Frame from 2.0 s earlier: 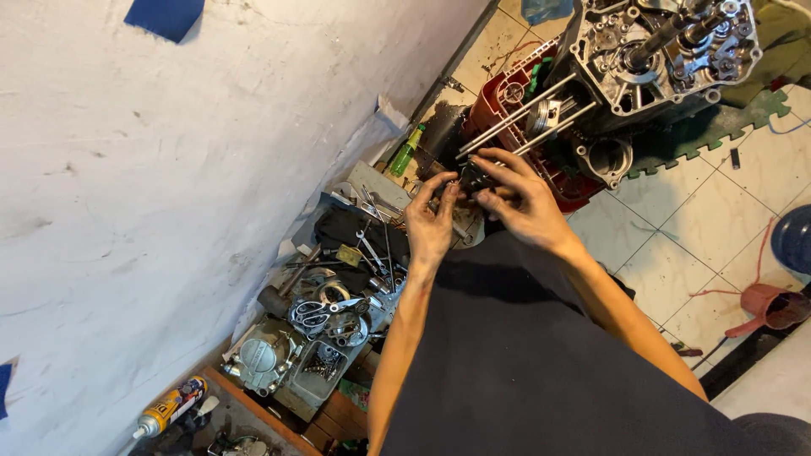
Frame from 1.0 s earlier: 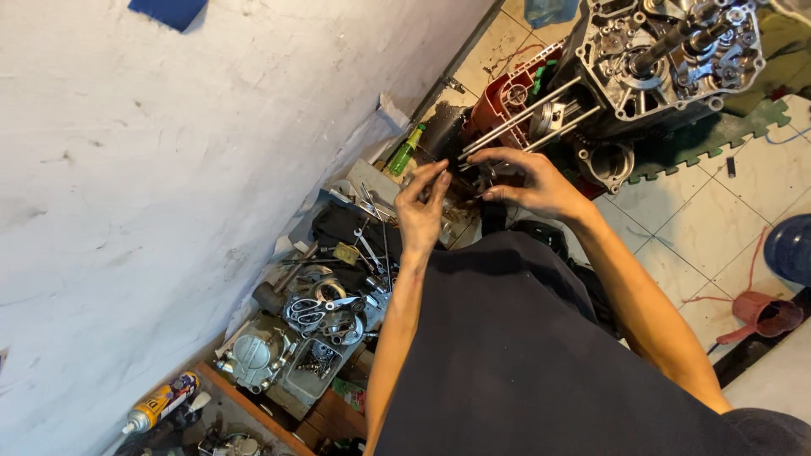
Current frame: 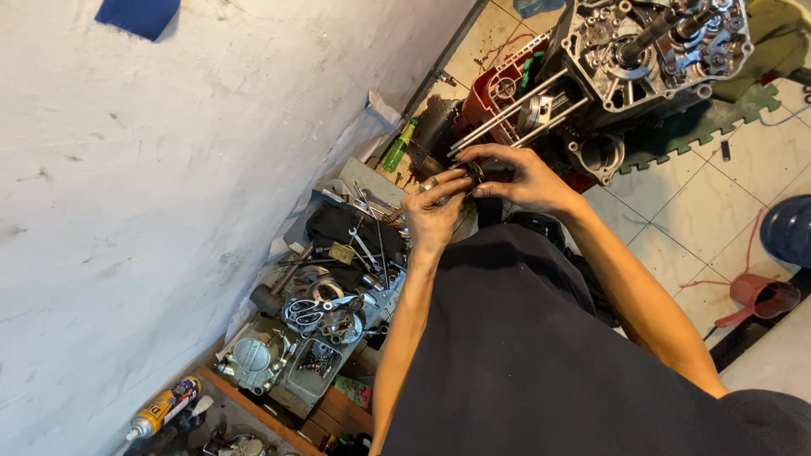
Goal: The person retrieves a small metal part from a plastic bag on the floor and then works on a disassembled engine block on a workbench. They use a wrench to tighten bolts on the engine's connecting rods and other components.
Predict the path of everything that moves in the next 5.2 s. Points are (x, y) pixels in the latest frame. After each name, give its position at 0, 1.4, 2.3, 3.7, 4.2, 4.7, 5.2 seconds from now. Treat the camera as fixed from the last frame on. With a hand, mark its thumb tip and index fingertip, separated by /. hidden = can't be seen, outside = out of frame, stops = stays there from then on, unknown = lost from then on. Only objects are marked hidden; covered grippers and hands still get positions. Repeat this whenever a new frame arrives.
right hand: (478, 194)/(464, 154) (476, 196)/(461, 159) (473, 195)/(470, 164) (477, 178)/(470, 163) (472, 167)/(472, 159) (473, 176)/(471, 162) (473, 176)/(469, 156)

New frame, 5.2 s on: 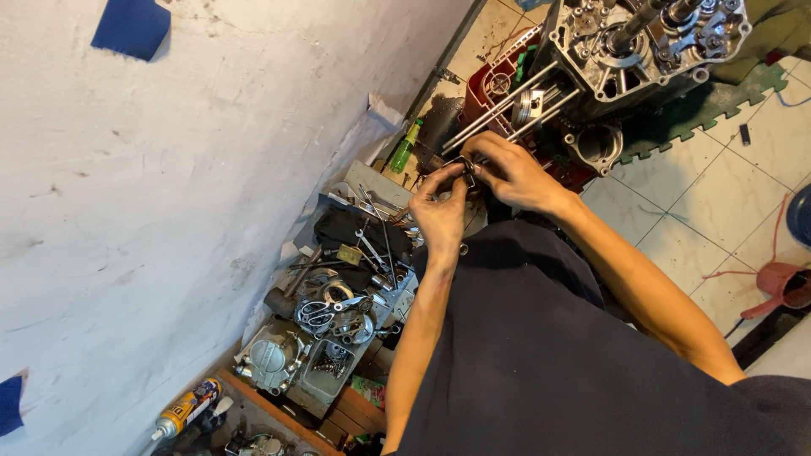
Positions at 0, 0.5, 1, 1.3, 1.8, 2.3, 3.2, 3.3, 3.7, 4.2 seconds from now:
long combination wrench: (463, 246) (467, 243) (469, 245) (465, 246) (466, 249) (465, 248) (523, 212) (504, 193) (491, 198) (489, 200)
left hand: (461, 179)/(460, 163) (461, 176)/(458, 161) (460, 178)/(451, 160) (460, 178)/(454, 161) (459, 177)/(453, 159) (460, 180)/(458, 163) (447, 180)/(437, 158) (457, 183)/(452, 164) (457, 182)/(451, 182) (458, 190)/(457, 173)
right hand: (472, 172)/(466, 153) (471, 170)/(464, 154) (469, 155)/(464, 150) (467, 171)/(459, 154) (471, 169)/(467, 155) (489, 176)/(467, 155) (509, 207)/(505, 203) (502, 191)/(496, 183) (489, 192)/(480, 188) (477, 195)/(474, 189)

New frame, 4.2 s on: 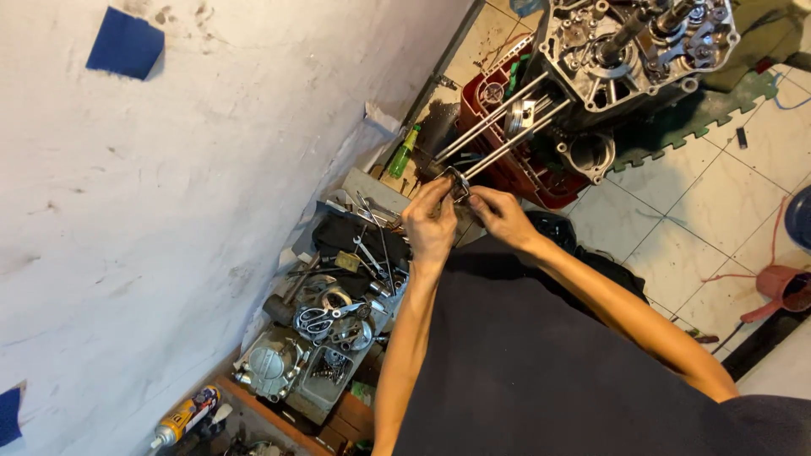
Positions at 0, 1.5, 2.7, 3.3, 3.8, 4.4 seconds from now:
long combination wrench: (480, 204) (492, 219) (470, 253) (464, 271) (467, 257) (478, 236)
shorter steel wrench: (370, 260) (370, 260) (370, 260) (370, 297) (379, 292) (457, 240)
small dark metal bracket: (454, 185) (443, 185) (443, 216) stops
left hand: (449, 194)/(448, 177) (454, 189)/(436, 176) (360, 295)/(371, 297) (373, 309)/(374, 313) (359, 286)/(361, 278) (445, 234)/(430, 212)
right hand: (468, 199)/(466, 193) (471, 203)/(468, 193) (446, 243)/(442, 228) (453, 269)/(450, 251) (464, 257)/(462, 241) (473, 236)/(471, 224)

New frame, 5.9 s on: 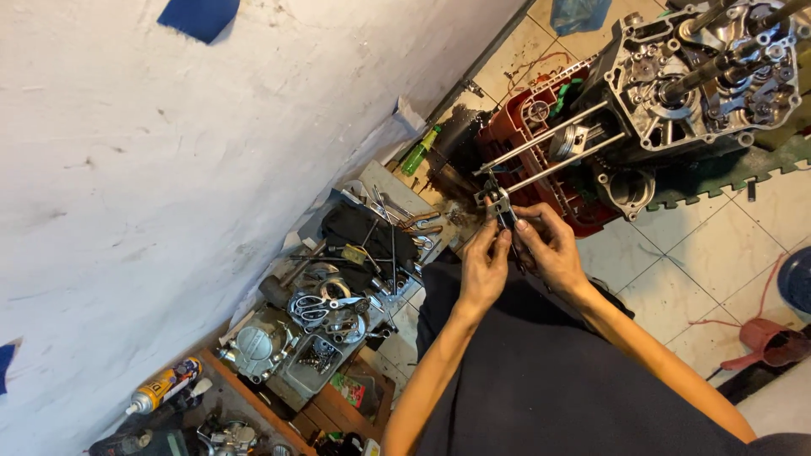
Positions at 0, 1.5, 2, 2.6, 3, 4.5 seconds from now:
long combination wrench: (518, 237) (525, 239) (527, 236) (519, 234) (517, 243) (493, 209)
shorter steel wrench: (498, 231) (485, 247) (466, 240) (487, 236) (488, 241) (466, 219)
left hand: (510, 232)/(508, 209) (486, 256)/(476, 212) (476, 236)/(475, 226) (492, 232)/(499, 213) (488, 227)/(485, 206) (474, 208)/(472, 188)
right hand: (519, 225)/(512, 215) (516, 230)/(517, 216) (517, 229)/(515, 216) (512, 226)/(508, 211) (506, 223)/(502, 211) (491, 190)/(480, 189)

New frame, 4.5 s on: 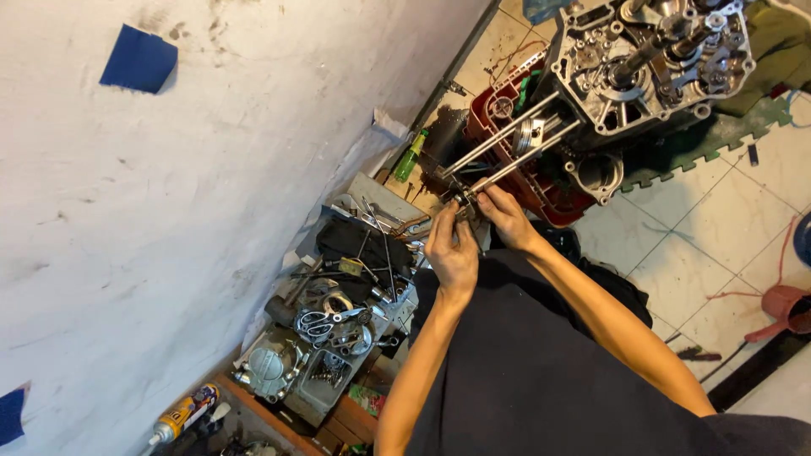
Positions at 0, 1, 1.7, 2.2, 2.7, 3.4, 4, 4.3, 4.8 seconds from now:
long combination wrench: (485, 215) (482, 217) (488, 234) (484, 235) (480, 238) (469, 218) (429, 157) (537, 186) (503, 185)
shorter steel wrench: (456, 231) (451, 228) (460, 234) (461, 240) (464, 245) (472, 260) (442, 227) (451, 225) (462, 229)
small dark metal bracket: (461, 203) (461, 203) (446, 200) (435, 200) (437, 203) (436, 202) hidden hidden hidden
left hand: (462, 218)/(456, 199) (460, 212)/(455, 195) (449, 210)/(444, 195) (441, 209)/(439, 202) (442, 211)/(441, 203) (442, 219)/(444, 220) (455, 222)/(451, 208) (456, 223)/(456, 197) (466, 215)/(461, 196)
right hand: (478, 197)/(470, 199) (476, 201)/(471, 196) (463, 200)/(457, 202) (450, 197)/(444, 210) (481, 268)/(488, 269) (450, 204)/(475, 222) (396, 135)/(420, 149) (543, 137)/(529, 138) (479, 175)/(489, 178)

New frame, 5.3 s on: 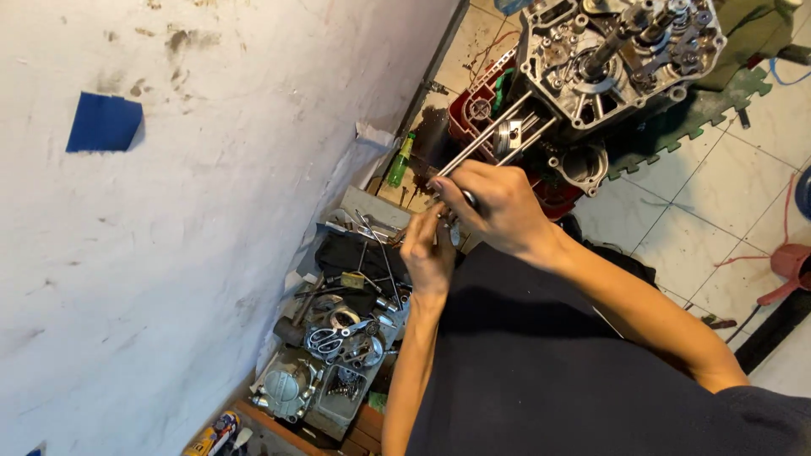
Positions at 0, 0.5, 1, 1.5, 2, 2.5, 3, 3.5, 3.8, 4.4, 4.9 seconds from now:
long combination wrench: (464, 201) (439, 185) (467, 244) (481, 238) (497, 223) (541, 226) (438, 183) (434, 190) (434, 183) (434, 177) (440, 179)
shorter steel wrench: (442, 237) (436, 233) (438, 181) (438, 175) (414, 193) (528, 233) hidden hidden hidden hidden hidden
small dark metal bracket: hidden hidden hidden (439, 215) (421, 207) (421, 207) (407, 203) (407, 206) (414, 201) stops
left hand: (441, 218)/(439, 201) (435, 214)/(437, 217) (435, 217)/(435, 212) (432, 207)/(430, 202) (421, 210)/(427, 219) (447, 263)/(441, 251) (405, 207)/(402, 194) (406, 211)/(405, 199) (408, 212)/(409, 198) (406, 209)/(411, 205) (409, 221)/(410, 189)
right hand: (436, 186)/(441, 188) (410, 173)/(433, 189) (437, 238)/(460, 236) (498, 266)/(497, 236) (501, 233)/(498, 227) (494, 210)/(493, 221) (424, 187)/(422, 180) (428, 201)/(415, 185) (431, 202)/(419, 189) (430, 192)/(428, 194) (434, 194)/(424, 177)

